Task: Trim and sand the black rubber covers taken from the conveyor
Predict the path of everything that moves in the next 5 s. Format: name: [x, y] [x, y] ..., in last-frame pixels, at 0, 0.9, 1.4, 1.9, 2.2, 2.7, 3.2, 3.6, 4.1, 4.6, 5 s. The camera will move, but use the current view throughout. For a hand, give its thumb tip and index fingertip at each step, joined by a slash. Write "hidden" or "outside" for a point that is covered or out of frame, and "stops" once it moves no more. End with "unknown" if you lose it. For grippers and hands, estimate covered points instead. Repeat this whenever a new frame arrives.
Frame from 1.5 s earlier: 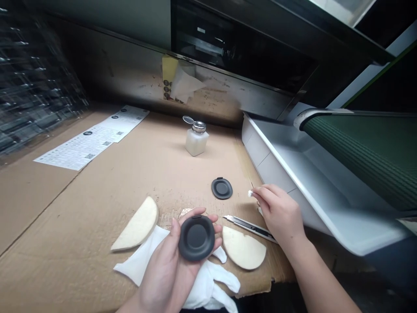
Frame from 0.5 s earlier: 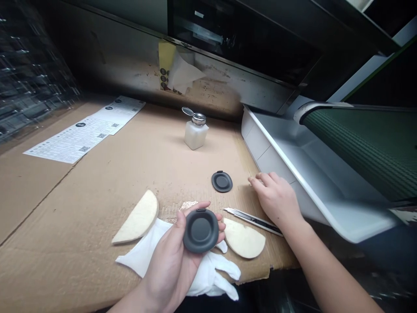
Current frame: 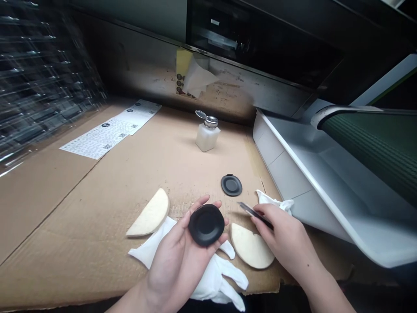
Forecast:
black rubber cover: [207, 224] [201, 223] [201, 223] [201, 224] [214, 233] [218, 184] [226, 182] stops
black rubber cover: [231, 185] [231, 185] [231, 185] [231, 185] [231, 185] [247, 176] [265, 242] [218, 301] [206, 236] [211, 233] [205, 239]
metal utility knife: [259, 217] [212, 227] [210, 230] [229, 231] [263, 210] [268, 218] [273, 225] [273, 225] [273, 225] [265, 217] [260, 211]
left hand: [195, 210]/[206, 199] [186, 209]/[195, 203] [187, 208]/[196, 203] [187, 208]/[198, 203] [203, 218]/[218, 211] [225, 166]/[227, 166] [290, 258]/[281, 205] [238, 250]/[240, 215] [211, 215]/[223, 214] [203, 217]/[224, 211] [218, 252]/[217, 216]
right hand: [257, 217]/[256, 214] [213, 236]/[208, 217] [215, 237]/[208, 220] [230, 233]/[223, 217] [261, 209]/[257, 200] [244, 189]/[255, 157] [259, 252]/[299, 216] [232, 255]/[231, 227] [222, 239]/[216, 219] [249, 208]/[241, 202] [257, 211]/[254, 205]

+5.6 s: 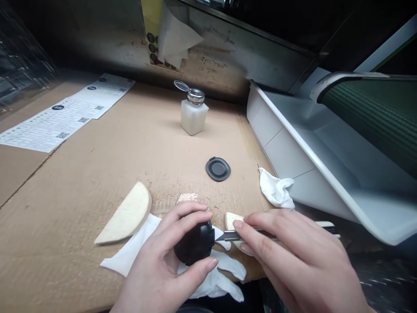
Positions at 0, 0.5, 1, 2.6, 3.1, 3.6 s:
black rubber cover: [195, 243] [196, 242] [196, 242] hidden [69, 171] [69, 171]
metal utility knife: [274, 233] [287, 235] [286, 237] [259, 205] stops
right hand: [254, 244]/[239, 232] [243, 279]/[235, 234] [247, 272]/[235, 233] unknown

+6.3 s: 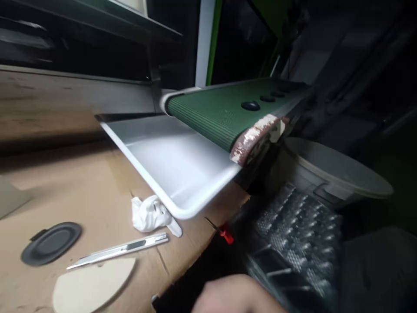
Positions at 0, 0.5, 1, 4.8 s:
black rubber cover: [250, 106] [242, 101] [15, 148] hidden
crumpled white glove: [153, 215] [153, 215] [153, 215] outside
right hand: [194, 219]/[190, 219] [240, 89]/[244, 95] [74, 172]/[27, 90] outside

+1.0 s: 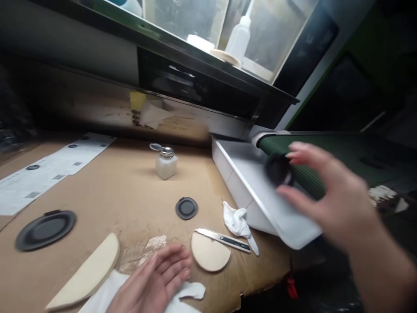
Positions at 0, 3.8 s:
black rubber cover: [279, 170] [156, 279]
crumpled white glove: [237, 221] [197, 241]
left hand: [158, 248]/[180, 244] [160, 250]/[170, 239]
right hand: [283, 185]/[295, 149] [211, 207]/[211, 195]

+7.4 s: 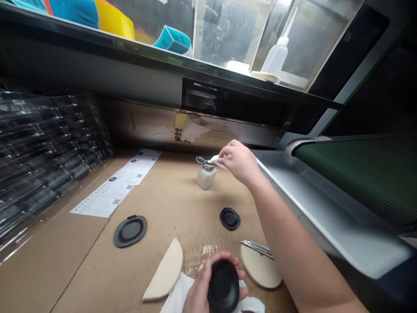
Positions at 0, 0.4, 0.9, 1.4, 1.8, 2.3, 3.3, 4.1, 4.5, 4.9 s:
black rubber cover: [223, 285] [231, 297] [247, 294] [235, 279] [226, 275] [225, 270] [218, 268] [220, 268] [221, 268] [224, 278]
metal utility knife: [259, 249] [259, 249] [259, 249] [259, 249] [259, 249] [262, 248] [231, 272] [229, 273] [234, 274] [274, 250]
crumpled white glove: [218, 161] [225, 256] [247, 252] [255, 227] [255, 210] [264, 220] stops
left hand: [210, 256]/[227, 258] [219, 262]/[229, 254] [233, 260]/[240, 246] [230, 257]/[232, 242] [217, 256]/[227, 249] [212, 257]/[223, 245] [207, 256]/[215, 244] [208, 258]/[217, 245] [207, 255]/[218, 244] [205, 253]/[225, 248]
right hand: [220, 161]/[220, 164] [231, 264]/[229, 269] [254, 262]/[257, 273] [260, 233]/[266, 242] [257, 213]/[258, 215] [268, 250]/[263, 248] [238, 285]/[229, 261] [239, 284]/[228, 265] [247, 282]/[234, 263] [278, 256]/[271, 242]

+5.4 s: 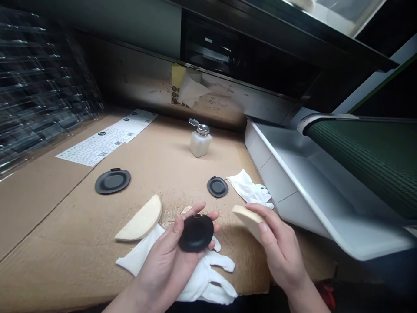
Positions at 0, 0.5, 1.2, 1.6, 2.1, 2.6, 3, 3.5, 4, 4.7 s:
black rubber cover: [196, 233] [197, 231] [197, 232] [196, 231] [197, 231] [199, 234] [201, 233] [200, 236] [201, 238] [203, 239]
metal utility knife: [257, 223] [264, 228] stops
notched half-round cream sanding pad: [251, 221] [213, 222] [234, 224] [198, 252] [191, 235] [217, 242] [205, 246] [213, 227] [246, 211] [224, 230]
left hand: [184, 212]/[203, 205] [188, 211]/[203, 209] [186, 211]/[205, 210] [187, 212]/[205, 212] [185, 211]/[205, 213] [186, 211]/[208, 210] [187, 213]/[211, 215] [187, 211]/[209, 210] [187, 213]/[211, 213] [194, 215]/[213, 212]
right hand: [256, 226]/[245, 208] [221, 227]/[211, 220] [238, 229]/[230, 217] [203, 261]/[192, 254] [197, 239]/[187, 230] [224, 248]/[212, 241] [214, 252]/[203, 242] [220, 238]/[212, 225] [238, 207]/[240, 194] [234, 236]/[222, 231]

